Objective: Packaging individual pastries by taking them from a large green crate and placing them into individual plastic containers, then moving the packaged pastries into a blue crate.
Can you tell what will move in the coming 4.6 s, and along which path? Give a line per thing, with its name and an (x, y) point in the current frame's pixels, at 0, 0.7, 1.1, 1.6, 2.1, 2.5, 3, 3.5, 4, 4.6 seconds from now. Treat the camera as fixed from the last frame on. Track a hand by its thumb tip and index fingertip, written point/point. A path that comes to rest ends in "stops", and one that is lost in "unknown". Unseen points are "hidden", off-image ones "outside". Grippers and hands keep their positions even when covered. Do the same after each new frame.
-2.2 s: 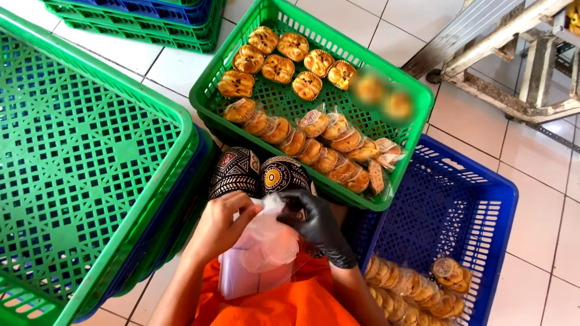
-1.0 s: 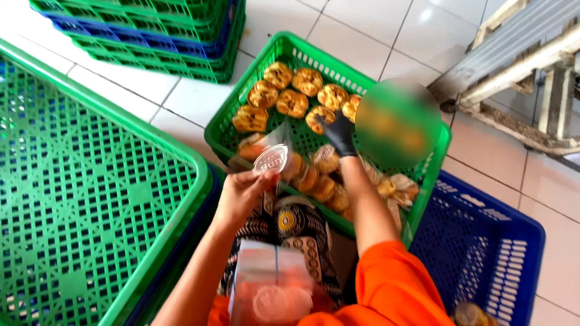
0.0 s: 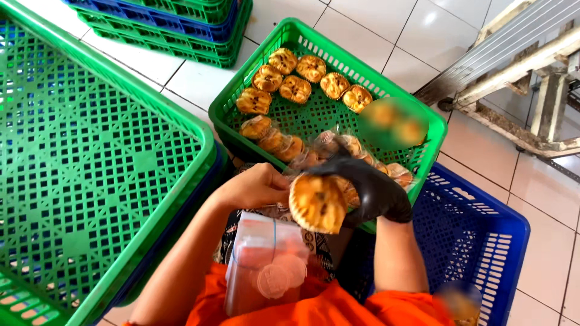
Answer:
golden pastry in paper cup: (317, 204) (325, 186) (339, 182) (308, 189) (302, 181) (314, 145) (316, 139) (314, 134) stops
clear plastic bag with logo: (313, 158) (280, 157) (279, 160) (295, 168) (302, 179) (314, 145) (316, 137) (314, 133) stops
clear plastic bag with logo: hidden hidden hidden hidden hidden hidden hidden (283, 236) (289, 164) (274, 171)
left hand: (294, 200)/(291, 200) (276, 168)/(287, 164) (272, 165)/(282, 172) (316, 195)/(307, 186) (319, 205)/(309, 198) (287, 229)/(286, 208) (270, 247)/(270, 246) (270, 222)/(275, 208) (265, 176)/(272, 172) (270, 174)/(272, 179)
right hand: (345, 211)/(328, 154) (311, 208)/(346, 174) (334, 199)/(361, 182) (306, 206)/(326, 178) (300, 203)/(329, 196) (330, 150)/(332, 151) (330, 162)/(326, 148) (306, 212)/(306, 213) (310, 159)/(310, 151) (284, 164)/(274, 132)

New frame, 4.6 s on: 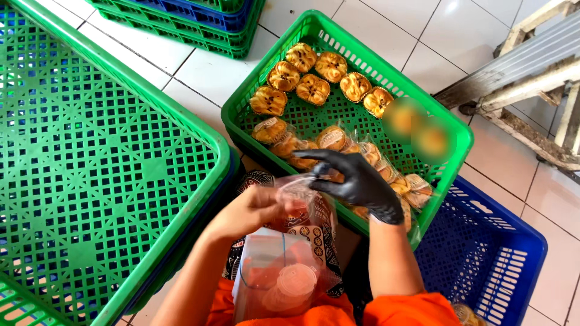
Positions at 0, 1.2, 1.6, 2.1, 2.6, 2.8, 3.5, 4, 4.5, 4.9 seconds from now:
golden pastry in paper cup: (268, 101) (343, 118) (325, 211) (317, 231) (316, 242) (312, 231) (322, 129) (317, 127) stops
clear plastic bag with logo: (297, 195) (254, 157) (278, 183) (281, 199) (299, 205) (308, 209) (322, 128) (317, 125) stops
clear plastic bag with logo: hidden hidden hidden hidden hidden hidden hidden hidden (301, 264) (320, 264)
left hand: (293, 200)/(294, 203) (259, 167)/(269, 165) (291, 198)/(297, 195) (296, 214)/(301, 213) (313, 226)/(308, 235) (324, 242)/(313, 244) (286, 281)/(275, 264) (275, 266)/(280, 267) (282, 263)/(271, 267) (305, 275)/(307, 219)
right hand: (308, 187)/(299, 152) (327, 128)/(367, 102) (315, 228)/(334, 193) (313, 273)/(337, 215) (319, 261)/(333, 220) (330, 247)/(331, 228) (330, 135)/(325, 125) (353, 203)/(344, 187) (331, 237)/(328, 232) (351, 253)/(345, 250)

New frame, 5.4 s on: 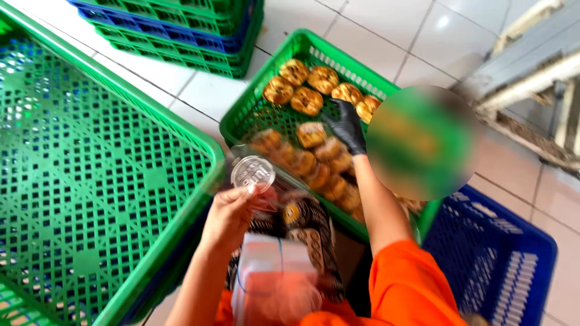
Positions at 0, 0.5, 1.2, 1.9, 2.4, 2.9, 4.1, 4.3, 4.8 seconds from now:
golden pastry in paper cup: (306, 101) (307, 99) (323, 191) (316, 211) (296, 224) (306, 213) (290, 130) stops
clear plastic bag with logo: (253, 174) (239, 154) (256, 175) (283, 187) (284, 195) (306, 199) (291, 127) stops
clear plastic bag with logo: hidden hidden hidden hidden hidden hidden (265, 237) (268, 229) (221, 165)
left hand: (258, 188)/(265, 194) (234, 162)/(242, 159) (258, 185)/(274, 179) (298, 208)/(300, 210) (308, 226)/(303, 224) (304, 222)/(306, 226) (239, 231)/(243, 230) (254, 229)/(256, 223) (224, 177)/(226, 185)
right hand: (320, 115)/(331, 100) (305, 106)/(321, 81) (323, 195)/(350, 182) (311, 229)/(340, 200) (302, 242)/(337, 206) (303, 241)/(319, 211) (294, 233)/(294, 198) (293, 212)/(297, 205) (288, 110)/(297, 105)

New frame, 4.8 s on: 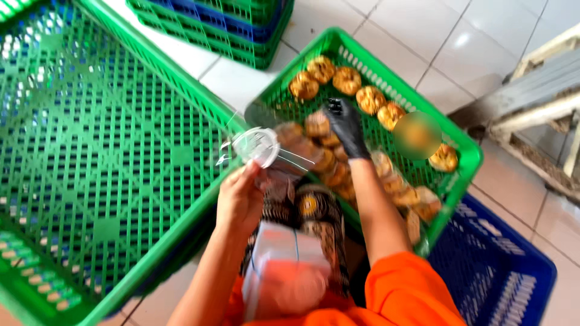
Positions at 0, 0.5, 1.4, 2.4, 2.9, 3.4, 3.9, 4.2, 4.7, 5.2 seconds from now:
golden pastry in paper cup: (304, 86) (297, 98) (326, 188) (300, 180) (324, 112) (308, 112) stops
clear plastic bag with logo: (260, 149) (256, 158) (291, 149) (302, 169) (323, 110) (308, 111) stops
clear plastic bag with logo: hidden hidden hidden hidden hidden hidden (314, 265) (339, 186) (362, 176) (316, 136)
left hand: (258, 163)/(259, 171) (247, 157)/(248, 154) (301, 182)/(299, 171) (328, 202)/(313, 196) (299, 242)/(294, 211) (286, 279)/(286, 252) (288, 231)/(299, 227) (317, 204)/(314, 204) (343, 177)/(341, 181) (293, 145)/(294, 143)
right hand: (320, 106)/(328, 103) (285, 112)/(309, 83) (316, 208)/(348, 180) (309, 205)/(316, 183) (320, 118)/(334, 97) (328, 139)/(327, 121) (358, 281)/(328, 222) (347, 205)/(349, 210) (395, 184)/(391, 168) (416, 157)/(443, 157)

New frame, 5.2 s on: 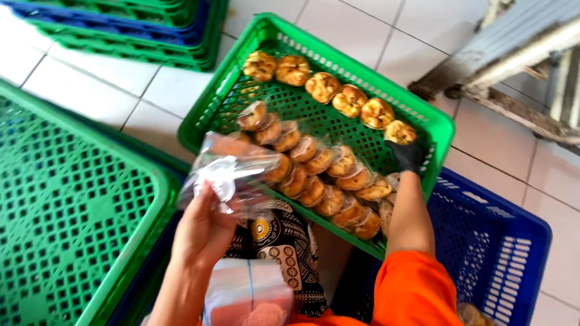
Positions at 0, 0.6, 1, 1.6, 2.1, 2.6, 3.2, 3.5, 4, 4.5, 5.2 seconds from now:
golden pastry in paper cup: (400, 133) (379, 185) (292, 243) (276, 247) (269, 215) (226, 122) (230, 116) stops
golden pastry in paper cup: (377, 113) (377, 113) (377, 113) (377, 113) (377, 113) (377, 113) (377, 113) (377, 113) (377, 113) (372, 112) (358, 143)
clear plastic bag with logo: (225, 176) (245, 185) (265, 219) (268, 221) (266, 210) (225, 121) (229, 115) stops
clear plastic bag with logo: hidden hidden hidden hidden hidden hidden (232, 291) (234, 300) (242, 209) (241, 170) (224, 179)
left hand: (210, 184)/(213, 180) (223, 196)/(233, 196) (255, 228)/(259, 218) (299, 269)/(290, 244) (292, 285)/(282, 252) (234, 314)/(224, 297) (209, 280)/(217, 280) (212, 307)/(224, 284) (244, 223)/(247, 223) (231, 182)/(235, 183) (218, 183)/(224, 182)
right hand: (381, 141)/(410, 135) (366, 201)/(408, 187) (298, 257)/(323, 232) (273, 263)/(301, 235) (265, 240)/(281, 203) (231, 128)/(221, 115) (249, 281)/(248, 266) (259, 265)/(256, 263) (260, 220)/(271, 187) (351, 120)/(383, 108) (346, 150)/(354, 143)

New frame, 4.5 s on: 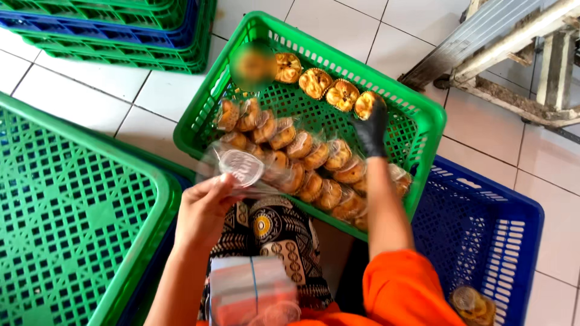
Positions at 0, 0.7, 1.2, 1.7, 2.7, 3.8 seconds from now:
golden pastry in paper cup: (367, 105) (355, 137) (353, 191) (317, 199) (297, 209) (391, 162)
clear plastic bag with logo: (241, 168) (234, 168) (251, 168) (257, 172) (299, 194) (391, 159)
left hand: (231, 181)/(235, 182) (218, 183)/(224, 182) (223, 208)/(236, 211) (231, 214)/(248, 216) (304, 262)/(294, 238) (237, 303)/(238, 306)
right hand: (347, 115)/(378, 101) (344, 144)/(351, 137) (329, 220)/(379, 200) (313, 232)/(325, 220) (292, 263)/(314, 249) (344, 240)/(341, 226)

